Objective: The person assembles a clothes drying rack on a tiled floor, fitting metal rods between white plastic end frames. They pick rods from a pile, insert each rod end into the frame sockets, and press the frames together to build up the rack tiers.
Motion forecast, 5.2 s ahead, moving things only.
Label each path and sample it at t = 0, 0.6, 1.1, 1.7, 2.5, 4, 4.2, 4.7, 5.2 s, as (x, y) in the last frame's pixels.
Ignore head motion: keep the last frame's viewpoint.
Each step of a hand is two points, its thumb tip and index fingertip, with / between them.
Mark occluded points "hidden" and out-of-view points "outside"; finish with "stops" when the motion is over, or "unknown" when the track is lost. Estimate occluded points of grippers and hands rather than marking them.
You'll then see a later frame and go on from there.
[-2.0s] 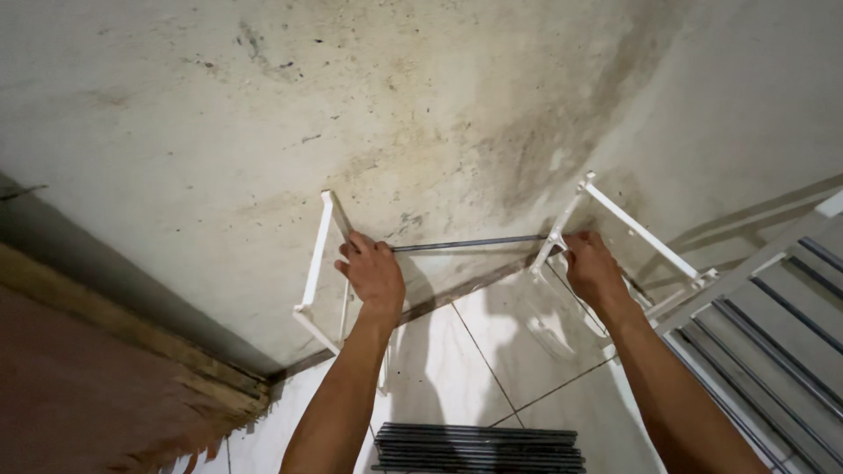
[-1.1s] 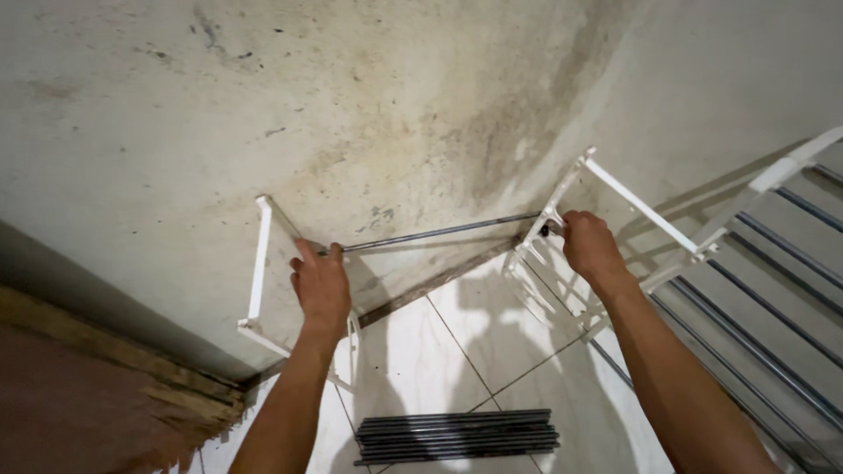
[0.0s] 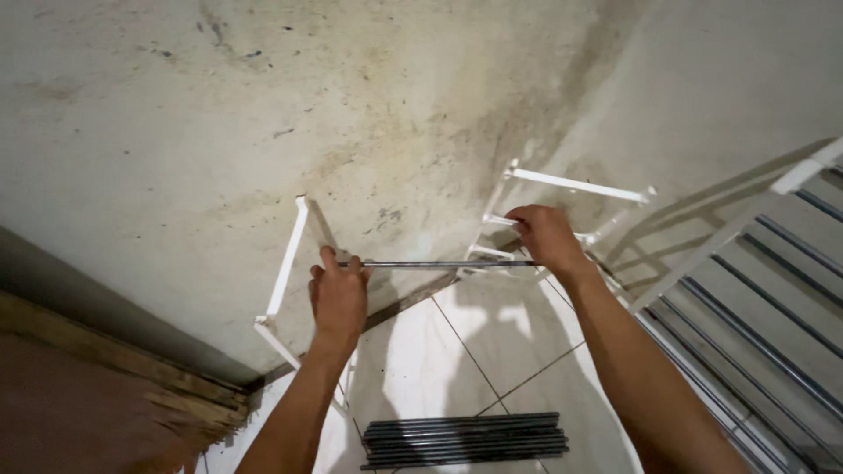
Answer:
white plastic end frame: (316, 296) (316, 296) (305, 299) (318, 309) (274, 370) outside outside outside (355, 466)
white plastic end frame: (540, 234) (440, 233) (419, 233) (428, 232) (432, 244) stops
gray metal rod: (450, 265) (469, 267) (467, 263) (475, 273) (464, 330) outside outside outside outside
left hand: (367, 271)/(357, 265) (371, 279)/(361, 265) (357, 280)/(353, 264) (359, 297)/(358, 277) (306, 331)/(310, 305) (292, 404)/(297, 396) (312, 407)/(319, 406) (358, 402)/(364, 406) (383, 394)/(387, 401)
right hand: (517, 224)/(509, 217) (423, 235)/(407, 235) (404, 241)/(396, 236) (413, 243)/(412, 230) (375, 319)/(375, 311) outside/(402, 447) outside/(425, 450) (443, 460)/(440, 441) (432, 428)/(413, 414)

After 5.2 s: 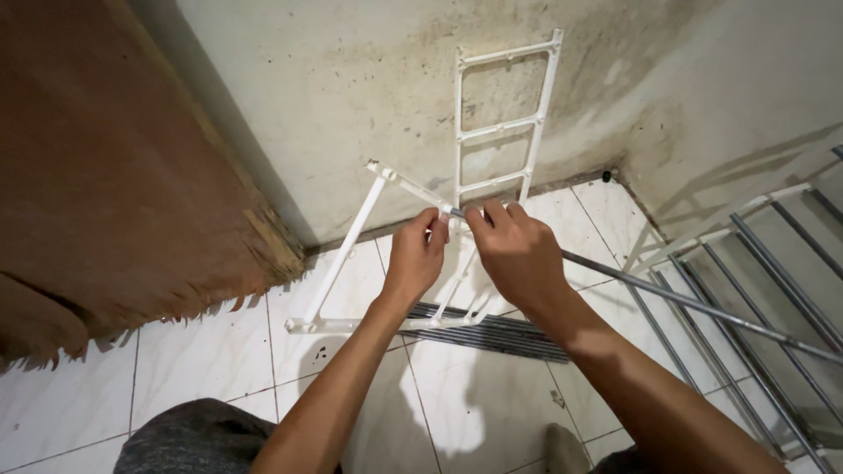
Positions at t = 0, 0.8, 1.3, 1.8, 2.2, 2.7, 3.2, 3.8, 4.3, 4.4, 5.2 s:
white plastic end frame: (411, 267) (415, 271) (414, 269) (417, 268) (408, 269) (399, 265) (396, 262) (386, 265) (402, 272) (398, 263) (382, 257)
gray metal rod: (630, 280) (638, 286) (635, 290) (636, 292) (636, 303) (639, 256) (626, 253) (586, 261) (613, 271) (595, 279) (553, 250)
left hand: (444, 216)/(443, 228) (451, 220)/(446, 227) (453, 221)/(451, 227) (456, 220)/(450, 228) (449, 224)/(446, 231) (436, 212)/(434, 225) (427, 213)/(426, 224) (420, 206)/(418, 219) (423, 228)/(421, 248) (416, 219)/(418, 235) (389, 209)/(386, 231)
right hand: (485, 231)/(474, 213) (465, 225)/(476, 224) (467, 224)/(479, 226) (483, 227)/(486, 233) (461, 226)/(469, 229) (455, 220)/(466, 218) (457, 221)/(456, 211) (445, 215)/(449, 204) (446, 236)/(458, 242) (445, 229)/(448, 225) (458, 231)/(470, 229)

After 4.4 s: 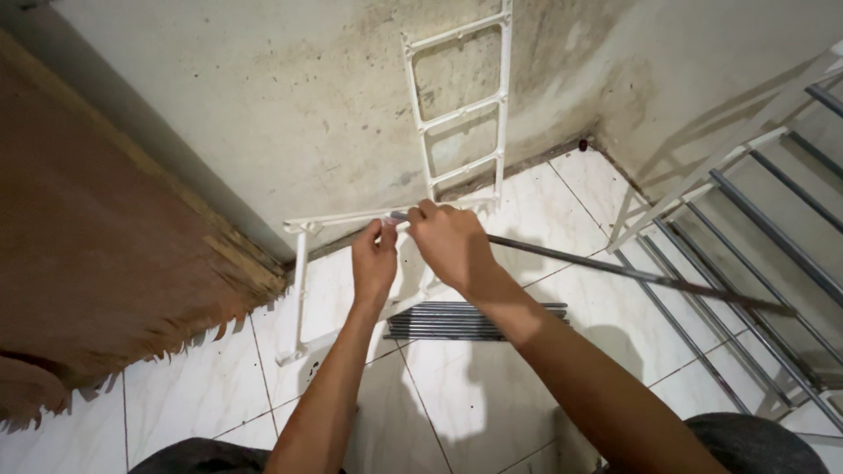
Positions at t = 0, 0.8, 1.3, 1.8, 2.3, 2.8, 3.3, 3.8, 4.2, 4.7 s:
white plastic end frame: (378, 270) (359, 266) (356, 265) (369, 267) (367, 266) (381, 269) (381, 272) (382, 272) (385, 278) (387, 270)
gray metal rod: (582, 261) (533, 237) (531, 238) (550, 243) (562, 233) (570, 239) (553, 245) (554, 255) (563, 230) (579, 237)
left hand: (390, 221)/(394, 237) (359, 215)/(360, 238) (359, 217)/(358, 240) (374, 221)/(378, 237) (376, 220)/(380, 241) (382, 223)/(385, 245) (385, 225)/(387, 245) (384, 226)/(386, 248) (384, 227)/(385, 249) (396, 223)/(397, 245)
right hand: (419, 229)/(421, 224) (431, 231)/(443, 227) (421, 234)/(435, 226) (431, 226)/(443, 235) (418, 222)/(431, 225) (426, 229)/(422, 220) (421, 238)/(428, 230) (422, 235)/(436, 244) (424, 227)/(426, 226) (430, 230)/(438, 224)

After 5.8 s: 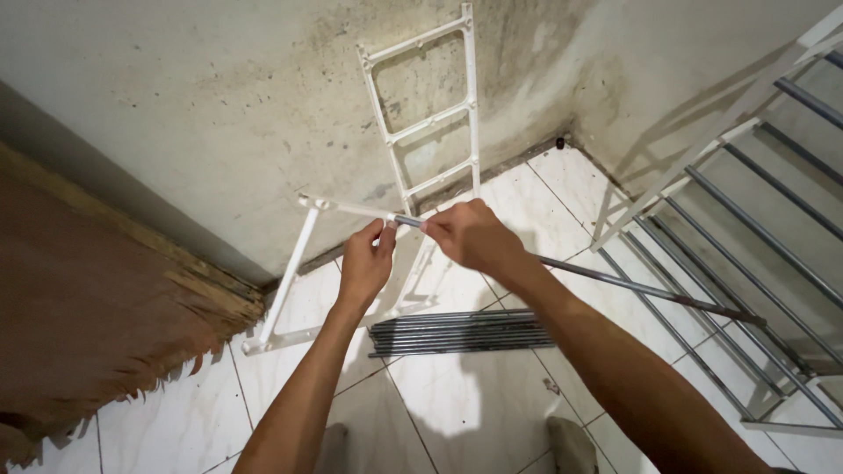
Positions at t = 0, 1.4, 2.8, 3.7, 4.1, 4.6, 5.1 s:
white plastic end frame: (373, 269) (355, 269) (358, 195) (356, 170) (351, 169) (344, 170) (340, 170)
gray metal rod: (566, 267) (530, 245) (435, 188) (436, 188) (438, 192) (440, 197) (465, 238)
left hand: (392, 222)/(390, 242) (368, 218)/(365, 240) (308, 209)/(265, 206) (324, 200)/(322, 198) (317, 202)/(313, 200) (320, 206)/(290, 195) (363, 218)/(349, 200)
right hand: (421, 227)/(425, 230) (462, 241)/(457, 232) (410, 187)/(413, 193) (424, 193)/(425, 186) (424, 194)/(424, 185) (426, 200)/(424, 190) (422, 222)/(425, 224)

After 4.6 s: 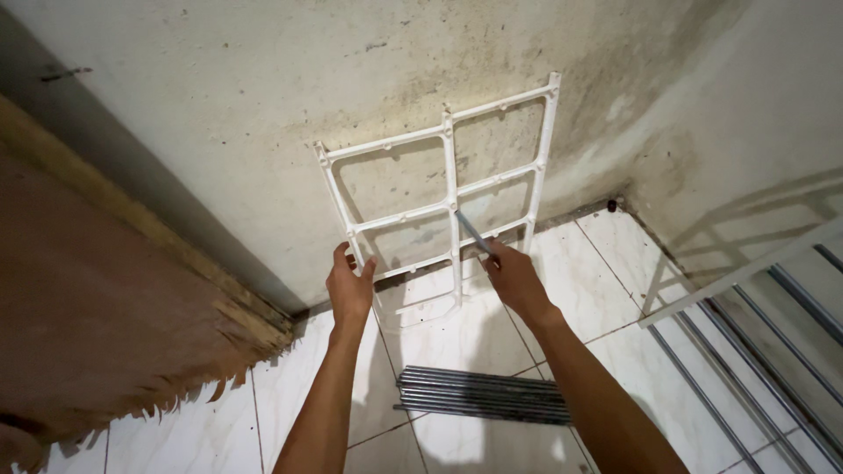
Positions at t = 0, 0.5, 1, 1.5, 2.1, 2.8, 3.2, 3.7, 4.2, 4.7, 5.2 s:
gray metal rod: (497, 259) (518, 306) (519, 324) (527, 372) (506, 375) (500, 373) (500, 373) hidden hidden hidden hidden
left hand: (374, 255)/(344, 239) (421, 277)/(409, 257) (423, 304)/(421, 297) (441, 375)/(449, 359) (422, 396)/(442, 366) (455, 420)/(466, 367) (457, 413)/(468, 366) (497, 402)/(501, 378) (528, 369)/(527, 353) (608, 341)/(602, 324) (755, 384)/(747, 352)
right hand: (484, 262)/(483, 250) (476, 284)/(477, 285) (507, 324)/(508, 311) (525, 374)/(527, 371) (512, 405)/(512, 396) (517, 426)/(512, 372) (515, 420)/(514, 369) (544, 416)/(550, 380) (657, 404)/(658, 370) (785, 428)/(789, 386) outside

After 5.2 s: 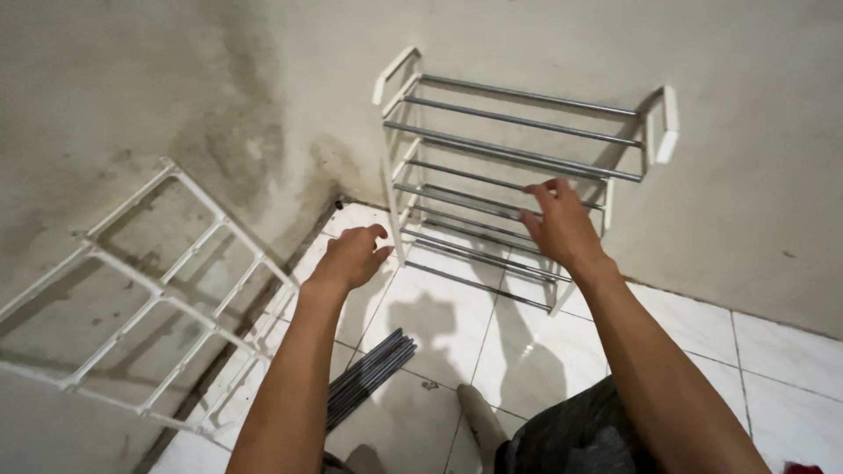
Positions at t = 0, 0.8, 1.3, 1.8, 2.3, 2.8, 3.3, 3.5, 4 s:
assembled rack with white sides and metal rods: (507, 184) (507, 184) (486, 197) (489, 197) (453, 198) (427, 205) (426, 210) stops
left hand: (388, 251)/(383, 237) (400, 158)/(382, 134) (405, 129)/(377, 106) (391, 131)/(375, 110) (344, 144)/(314, 117) (301, 171)/(274, 148) (303, 185)/(275, 170) (304, 183)/(277, 172) (299, 193)/(290, 187)
right hand: (523, 215)/(525, 192) (637, 158)/(690, 138) (636, 161)/(647, 155) (642, 158)/(645, 165) (596, 156)/(598, 163) (566, 158)/(570, 161) (559, 161)/(577, 152) (558, 162)/(582, 151) (556, 161)/(582, 144)

